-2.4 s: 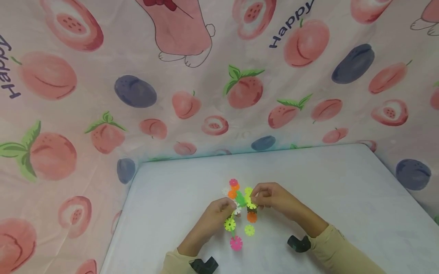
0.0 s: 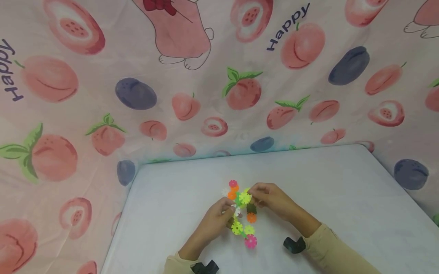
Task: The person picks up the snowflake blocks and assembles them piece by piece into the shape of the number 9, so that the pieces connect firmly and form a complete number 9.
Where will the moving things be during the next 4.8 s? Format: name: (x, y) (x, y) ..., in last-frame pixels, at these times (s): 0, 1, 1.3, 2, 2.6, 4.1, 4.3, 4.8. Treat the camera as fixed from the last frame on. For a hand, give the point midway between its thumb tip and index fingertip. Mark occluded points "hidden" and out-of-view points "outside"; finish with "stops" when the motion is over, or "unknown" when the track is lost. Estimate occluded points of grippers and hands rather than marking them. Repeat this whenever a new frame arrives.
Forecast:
yellow snowflake block: (244, 198) (231, 191) (229, 190) (230, 197) (234, 200) stops
brown snowflake block: (251, 206) (250, 205) (250, 206) (249, 205) (246, 198) stops
left hand: (237, 206) (227, 203) (227, 200) (230, 200) (236, 201) stops
right hand: (249, 195) (250, 206) (250, 208) (252, 203) (249, 198) stops

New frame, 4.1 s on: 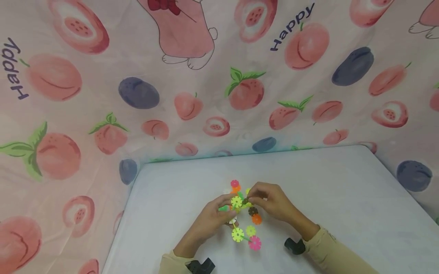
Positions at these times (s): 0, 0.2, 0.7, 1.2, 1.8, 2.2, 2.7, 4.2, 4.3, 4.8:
multicolored snowflake block chain: (237, 233) (237, 233) (237, 234) (236, 235) (239, 233) (241, 230) (241, 222) (237, 233) (236, 234) (233, 238)
yellow snowflake block: (237, 202) (237, 202) (237, 203) (238, 203) (236, 202) (231, 199) (224, 198) (224, 202) (225, 202) (230, 208)
brown snowflake block: (246, 200) (246, 198) (246, 199) (245, 200) (244, 197) (236, 194) (228, 191) (231, 196) (232, 197) (235, 202)
orange snowflake block: (257, 219) (257, 219) (257, 219) (257, 219) (257, 219) (257, 219) hidden (250, 200) (250, 199) (247, 196)
right hand: (249, 200) (250, 198) (249, 199) (248, 200) (248, 197) (251, 204) (256, 217) (253, 198) (253, 198) (250, 195)

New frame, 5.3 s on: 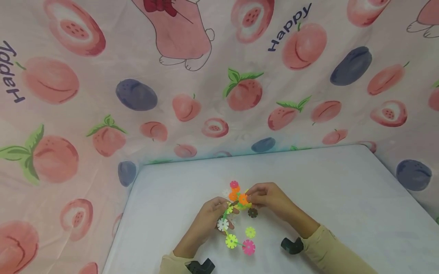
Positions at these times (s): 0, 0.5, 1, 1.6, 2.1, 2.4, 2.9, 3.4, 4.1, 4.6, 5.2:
multicolored snowflake block chain: (231, 240) (232, 239) (232, 238) (230, 241) (232, 240) (240, 240) (244, 240) (246, 235) (247, 234) (249, 236) (247, 241)
orange snowflake block: (243, 199) (242, 198) (243, 198) (242, 200) (241, 200) (241, 200) (237, 199) (231, 198) (228, 197) (230, 198) (232, 201)
brown snowflake block: (252, 213) (252, 213) (252, 213) (252, 213) (252, 213) (252, 213) (252, 213) (252, 211) (253, 208) (250, 204) (246, 200)
right hand: (248, 197) (247, 198) (246, 197) (246, 200) (244, 199) (247, 197) (252, 202) (252, 212) (255, 209) (253, 204) (248, 200)

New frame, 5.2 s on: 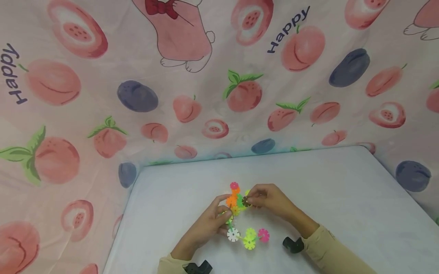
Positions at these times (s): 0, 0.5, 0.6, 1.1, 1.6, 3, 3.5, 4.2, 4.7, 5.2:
multicolored snowflake block chain: (248, 242) (249, 245) (249, 246) (248, 249) (245, 251) (255, 239) (255, 227) (255, 222) (254, 231) (249, 234)
brown snowflake block: hidden (233, 212) (233, 212) (234, 214) (233, 215) (232, 211) (228, 207) (226, 207) hidden hidden
orange snowflake block: (232, 202) (234, 204) (234, 204) (235, 206) (235, 206) (232, 201) (227, 198) (224, 198) (226, 201) (229, 204)
brown snowflake block: (246, 201) (244, 200) (244, 200) (243, 202) (243, 203) (238, 195) (231, 191) (228, 190) (231, 195) (234, 198)
yellow snowflake block: (248, 204) (248, 204) (248, 204) (248, 204) (248, 204) (248, 204) (248, 201) (250, 201) (248, 202) (243, 196)

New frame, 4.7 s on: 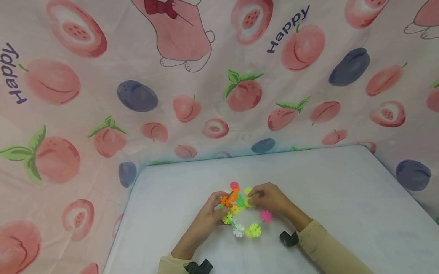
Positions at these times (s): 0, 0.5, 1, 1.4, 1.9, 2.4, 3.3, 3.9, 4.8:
multicolored snowflake block chain: (254, 230) (249, 233) (247, 245) (247, 246) (247, 247) (253, 245) (260, 225) (258, 210) (258, 208)
brown snowflake block: (230, 195) (233, 197) (235, 200) (236, 202) (236, 202) (236, 201) (228, 198) (222, 196) (221, 195)
yellow snowflake block: (248, 201) (243, 195) (243, 196) (243, 198) (242, 199) (242, 197) (232, 191) (222, 188) (221, 188)
right hand: (249, 201) (245, 193) (244, 193) (244, 196) (244, 199) (243, 196) (250, 193) (254, 201) (259, 199)

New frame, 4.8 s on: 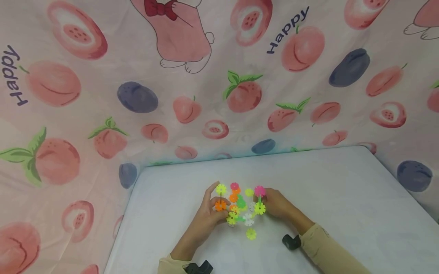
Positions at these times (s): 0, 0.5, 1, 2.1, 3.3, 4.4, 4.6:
multicolored snowflake block chain: (259, 209) (259, 229) (254, 240) (255, 250) (255, 248) stops
yellow snowflake block: (233, 218) (229, 229) (229, 234) (227, 239) stops
orange snowflake block: (220, 205) (221, 209) (221, 212) (223, 216) (223, 216) (224, 221) (224, 221)
yellow snowflake block: (221, 189) (227, 197) (231, 202) (233, 206) (233, 206) (227, 204) (227, 204)
white snowflake block: (252, 207) (251, 202) (245, 200) (241, 203) (241, 204) (222, 202) (222, 202)
left hand: (225, 196) (229, 202) (233, 203) (236, 207) (235, 208) (229, 204) (229, 203)
right hand: (259, 200) (254, 200) (249, 200) (246, 206) (245, 208) (250, 193) (251, 196)

